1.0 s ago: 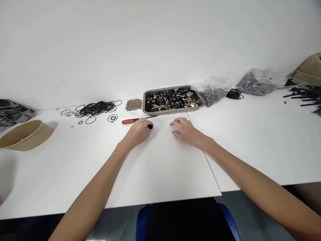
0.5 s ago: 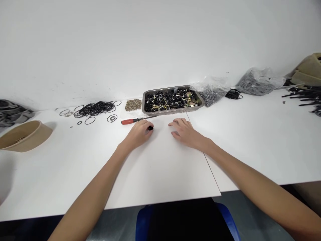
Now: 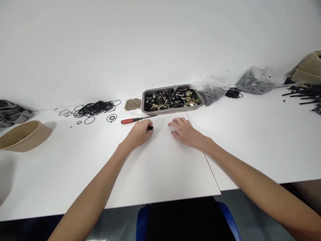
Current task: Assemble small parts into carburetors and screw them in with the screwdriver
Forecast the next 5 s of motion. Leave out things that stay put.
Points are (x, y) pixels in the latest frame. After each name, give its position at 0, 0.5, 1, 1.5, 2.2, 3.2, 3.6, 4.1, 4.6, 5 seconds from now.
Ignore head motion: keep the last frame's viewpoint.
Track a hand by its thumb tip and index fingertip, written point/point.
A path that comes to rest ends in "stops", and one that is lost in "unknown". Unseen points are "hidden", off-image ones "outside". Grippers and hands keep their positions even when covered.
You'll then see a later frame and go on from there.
black lever with brass shaft: (150, 128) (150, 128) (150, 129) (150, 130) (151, 130) (156, 130) (164, 135) (165, 130) stops
left hand: (152, 130)/(151, 129) (152, 130)/(152, 131) (151, 130)/(151, 131) (151, 131)/(150, 132) (152, 131)/(151, 132) (156, 132)/(156, 133) (162, 136)/(164, 138) (163, 134)/(165, 136) (164, 137)/(165, 137) (166, 135)/(163, 132)
right hand: (174, 131)/(169, 127) (174, 131)/(169, 126) (173, 131)/(169, 127) (174, 131)/(169, 127) (173, 131)/(169, 127) (172, 132)/(166, 127) (170, 133)/(164, 133) stops

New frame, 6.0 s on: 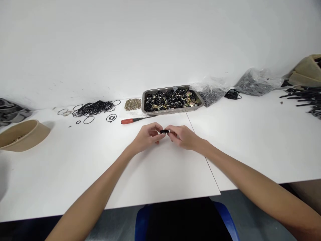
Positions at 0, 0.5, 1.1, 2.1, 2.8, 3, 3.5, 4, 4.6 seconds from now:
left hand: (167, 134)/(162, 132) (166, 135)/(164, 135) (165, 132)/(165, 137) (163, 137)/(168, 137) (163, 137)/(168, 137) (163, 137)/(167, 136) (163, 137)/(167, 136) (166, 136)/(162, 135) (164, 140)/(162, 138)
right hand: (171, 134)/(164, 132) (169, 135)/(170, 138) (169, 134)/(173, 138) (166, 138)/(173, 141) (166, 138)/(174, 141) (166, 138)/(174, 141) (166, 138)/(174, 141) (168, 136)/(170, 139) (167, 134)/(165, 136)

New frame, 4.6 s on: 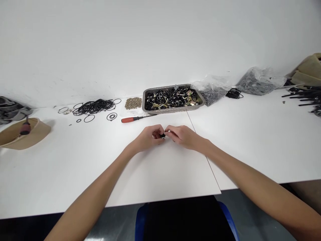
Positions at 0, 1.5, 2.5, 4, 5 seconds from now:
left hand: (164, 140)/(162, 137) (166, 136)/(162, 127) (167, 135)/(163, 130) (153, 122)/(154, 120) (93, 118)/(85, 111)

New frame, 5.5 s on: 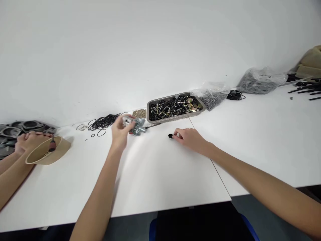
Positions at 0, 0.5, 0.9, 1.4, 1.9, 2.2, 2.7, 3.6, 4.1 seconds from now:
black lever with brass shaft: (171, 136) (174, 132) (173, 133) (171, 133) (166, 137) (163, 137) (156, 133) (157, 132) (159, 134)
gray metal carburetor body: (135, 126) (178, 154) (173, 154) (170, 156) stops
left hand: (136, 122)/(131, 116) (177, 150)/(178, 141) (169, 151)/(171, 139) (161, 137)/(162, 134) (164, 139)/(163, 135) (163, 141)/(161, 137) (159, 136)/(156, 132) (160, 136)/(157, 129) (162, 138)/(158, 130)
right hand: (174, 136)/(176, 137) (176, 133)/(179, 134) (176, 133)/(178, 134) (175, 134)/(175, 135) (170, 138)/(169, 140) (163, 134)/(166, 138) (169, 113)/(167, 111) (155, 124)/(154, 128) unknown

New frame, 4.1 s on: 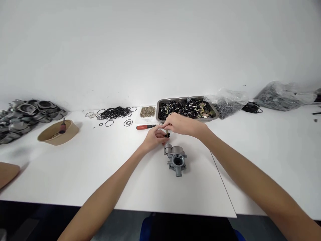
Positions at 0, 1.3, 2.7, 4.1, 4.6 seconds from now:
black lever with brass shaft: (168, 134) (162, 129) (166, 130) (172, 139) (170, 140)
gray metal carburetor body: (176, 159) (175, 159) (178, 144) stops
left hand: (170, 138)/(167, 130) (162, 127)/(159, 129) (165, 127)/(161, 131) (172, 138)/(173, 135) (168, 139)/(169, 138)

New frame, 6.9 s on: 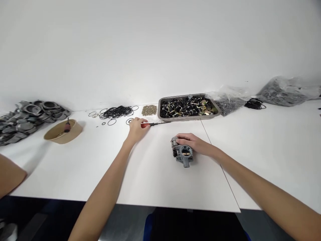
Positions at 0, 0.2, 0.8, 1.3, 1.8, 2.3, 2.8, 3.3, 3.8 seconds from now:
red-handled screwdriver: (147, 125) (146, 124) (130, 119) (127, 117) (134, 117) stops
small brass valve plate: hidden hidden hidden hidden (205, 100) (187, 141) (184, 145) (186, 148) (185, 152)
left hand: (148, 125)/(147, 122) (147, 127)/(146, 125) (129, 114)/(130, 117) (126, 113)/(126, 116) (133, 114)/(133, 117) stops
right hand: (176, 139)/(173, 143) (176, 137)/(171, 141) (211, 90)/(208, 92) (205, 114)/(205, 114) (204, 97)/(205, 99) (189, 139)/(185, 139) (187, 144)/(186, 143) (187, 144)/(186, 145) (185, 148)/(187, 151)

